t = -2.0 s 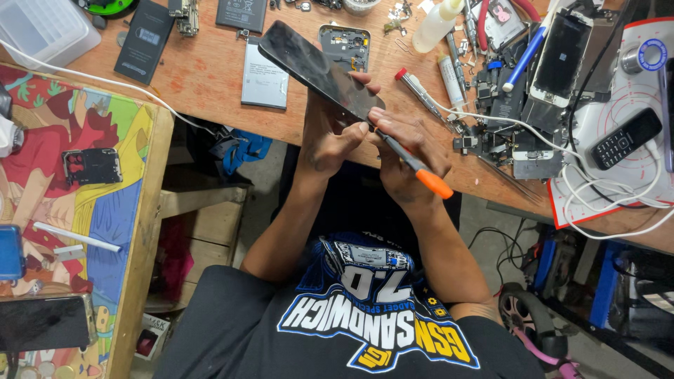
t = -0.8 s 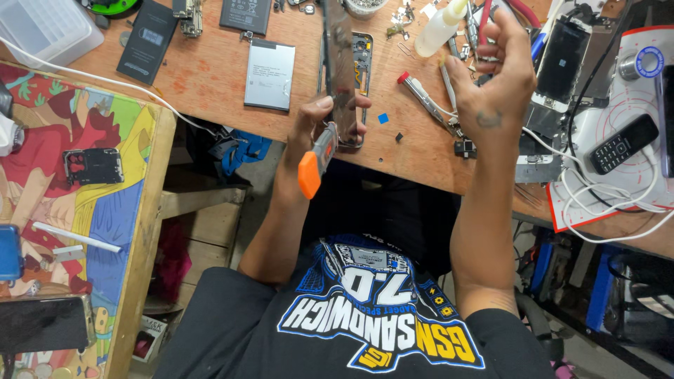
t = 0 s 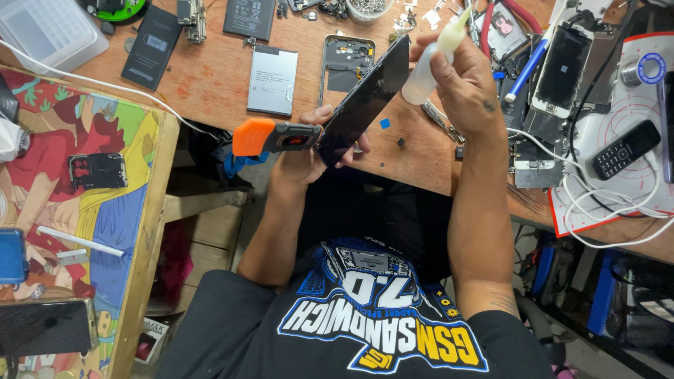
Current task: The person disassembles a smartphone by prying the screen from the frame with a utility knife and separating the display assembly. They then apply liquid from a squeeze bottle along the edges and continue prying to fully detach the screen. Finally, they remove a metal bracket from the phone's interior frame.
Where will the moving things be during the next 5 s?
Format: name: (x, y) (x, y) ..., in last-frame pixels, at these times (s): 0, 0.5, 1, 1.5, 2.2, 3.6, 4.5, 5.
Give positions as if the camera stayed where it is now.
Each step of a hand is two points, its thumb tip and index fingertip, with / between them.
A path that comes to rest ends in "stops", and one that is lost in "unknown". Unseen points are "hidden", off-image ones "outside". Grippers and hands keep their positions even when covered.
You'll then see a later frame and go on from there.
black smartphone with cracked screen: (364, 100) (364, 86) (353, 75) (350, 98) (357, 109) (362, 112) (363, 112) (359, 107)
orange and black utility knife: (278, 137) (264, 84) (275, 16) (308, 19) (334, 29) (355, 35) (348, 33) (349, 33)
translucent squeeze bottle with yellow nozzle: (433, 65) (435, 77) (428, 86) (446, 93) (417, 95) (435, 97) (439, 97) (448, 36)
left hand: (318, 105)/(359, 128) (297, 85)/(325, 83) (295, 86)/(315, 79) (295, 86)/(313, 77) (308, 94)/(327, 96) (316, 102)/(331, 96) stops
right hand: (438, 55)/(420, 41) (425, 72)/(423, 58) (418, 90)/(416, 67) (426, 110)/(445, 49) (418, 109)/(410, 72) (463, 117)/(429, 63) (463, 120)/(431, 66) (427, 57)/(452, 23)

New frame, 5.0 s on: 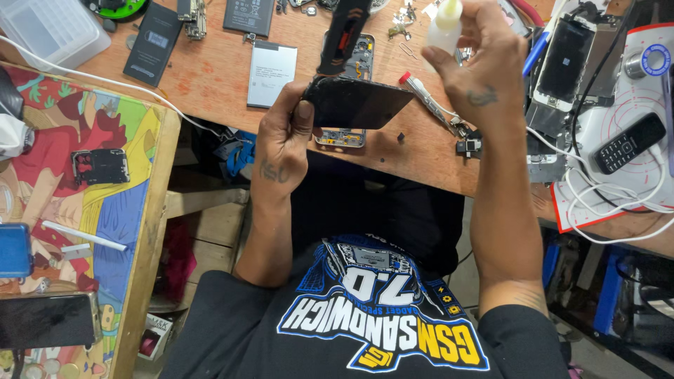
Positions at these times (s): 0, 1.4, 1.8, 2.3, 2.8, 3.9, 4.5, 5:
black smartphone with cracked screen: (357, 103) (344, 106) (346, 100) (354, 107) stops
orange and black utility knife: (345, 28) (404, 57) (403, 60) (409, 55) (427, 75) (425, 117) (468, 116) (449, 115)
translucent squeeze bottle with yellow nozzle: (444, 29) hidden (426, 45) stops
left hand: (311, 97)/(327, 91) (348, 116)/(319, 76) (369, 107)/(310, 64) (356, 111)/(329, 78) (362, 107)/(329, 79) (364, 105)/(330, 84) (355, 109)/(326, 87) (355, 112)/(329, 88)
right hand: (426, 53)/(450, 17) (360, 72)/(368, 66) (363, 65)/(368, 69) (374, 54)/(374, 74) (393, 83)/(404, 73) (391, 110)/(408, 100) (409, 107)/(439, 85) (386, 112)/(398, 96)

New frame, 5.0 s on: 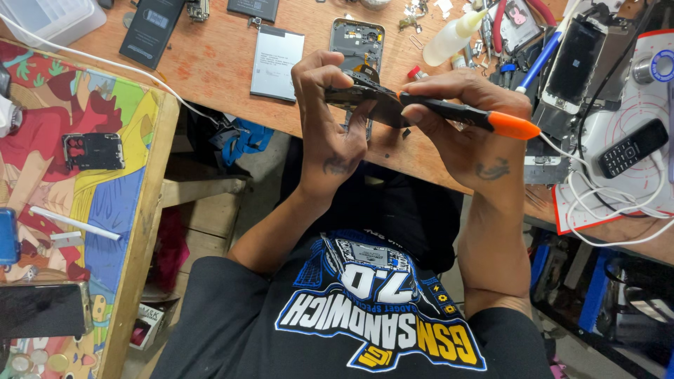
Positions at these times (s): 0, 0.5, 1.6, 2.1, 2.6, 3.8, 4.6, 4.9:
orange and black utility knife: (469, 116) (458, 115) (471, 56) (469, 86) (466, 91) (484, 75) (489, 82) (471, 110)
right hand: (404, 108)/(417, 92) (396, 108)/(413, 93) (403, 81)/(439, 60) (405, 95)/(429, 84) (405, 99)/(428, 86) (421, 86)/(448, 82) (429, 94)/(450, 91) (421, 114)/(436, 103)

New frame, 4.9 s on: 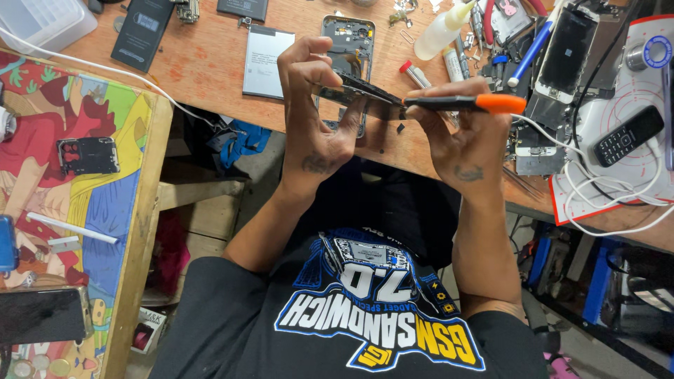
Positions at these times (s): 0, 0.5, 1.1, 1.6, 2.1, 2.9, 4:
black smartphone with cracked screen: (365, 97) (366, 95) (373, 96) (373, 96) (374, 94) (374, 93) (350, 78)
orange and black utility knife: (463, 103) (479, 85) (473, 116) (488, 87) (475, 119) (482, 116) (503, 117)
left hand: (371, 102)/(336, 83) (388, 92)/(339, 81) (385, 94)/(340, 79) (381, 98)/(336, 82) (379, 94)/(335, 78) (378, 94)/(335, 77) (339, 68)/(296, 57)
right hand: (414, 108)/(428, 97) (420, 92)/(445, 97) (425, 114)/(441, 108) (431, 98)/(451, 101) (432, 118)/(449, 111) (434, 118)/(452, 110) (458, 126)/(479, 107)

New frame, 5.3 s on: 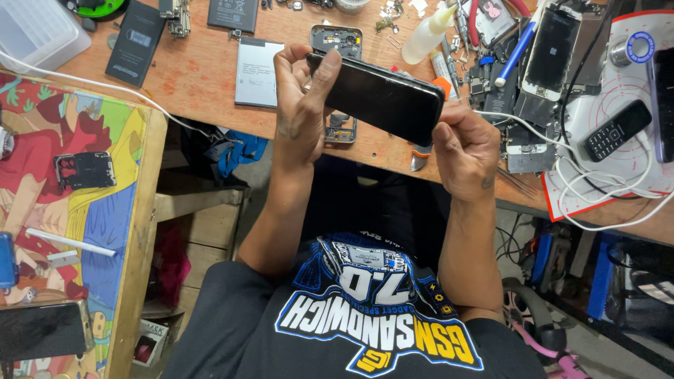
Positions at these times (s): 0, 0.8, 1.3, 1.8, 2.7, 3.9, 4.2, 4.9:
black smartphone with cracked screen: (376, 99) (447, 119) (447, 128) (447, 125) (424, 123) stops
left hand: (332, 56)/(312, 42) (394, 116)/(388, 112) (411, 110)/(413, 85) (426, 111)/(434, 90) (427, 103)/(421, 87) (420, 109)/(423, 86) (410, 118)/(427, 113) (450, 160)/(432, 108)
right hand: (439, 128)/(429, 125) (460, 162)/(494, 70) (450, 166)/(474, 78) (429, 177)/(450, 84) (409, 168)/(432, 77) (410, 169)/(432, 77) (416, 167)/(433, 77) (447, 140)/(425, 74)

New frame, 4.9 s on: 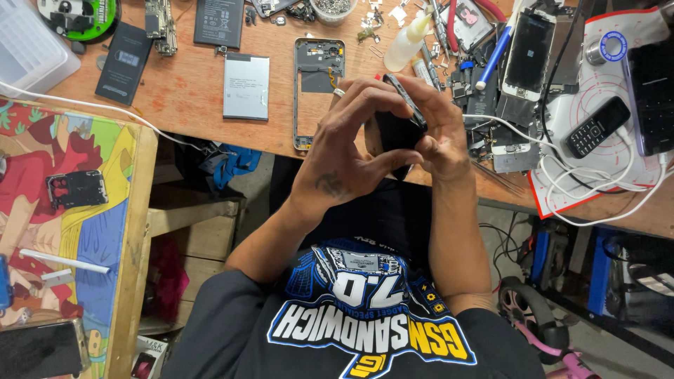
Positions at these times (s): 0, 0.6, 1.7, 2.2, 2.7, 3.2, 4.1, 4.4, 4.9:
black smartphone with cracked screen: (399, 128) (393, 127) (389, 128) stops
left hand: (426, 163)/(404, 114) (430, 141)/(396, 101) (418, 140)/(401, 103) (419, 140)/(391, 106) (413, 132)/(383, 111) (408, 122)/(377, 106) (401, 96)/(367, 96) (395, 90)/(369, 94) (382, 95)/(371, 94)
right hand: (424, 144)/(401, 81) (425, 128)/(394, 82) (422, 124)/(391, 77) (414, 132)/(384, 81) (410, 132)/(380, 82) (401, 137)/(385, 85) (390, 132)/(375, 93) (397, 133)/(377, 81) (395, 135)/(378, 76)

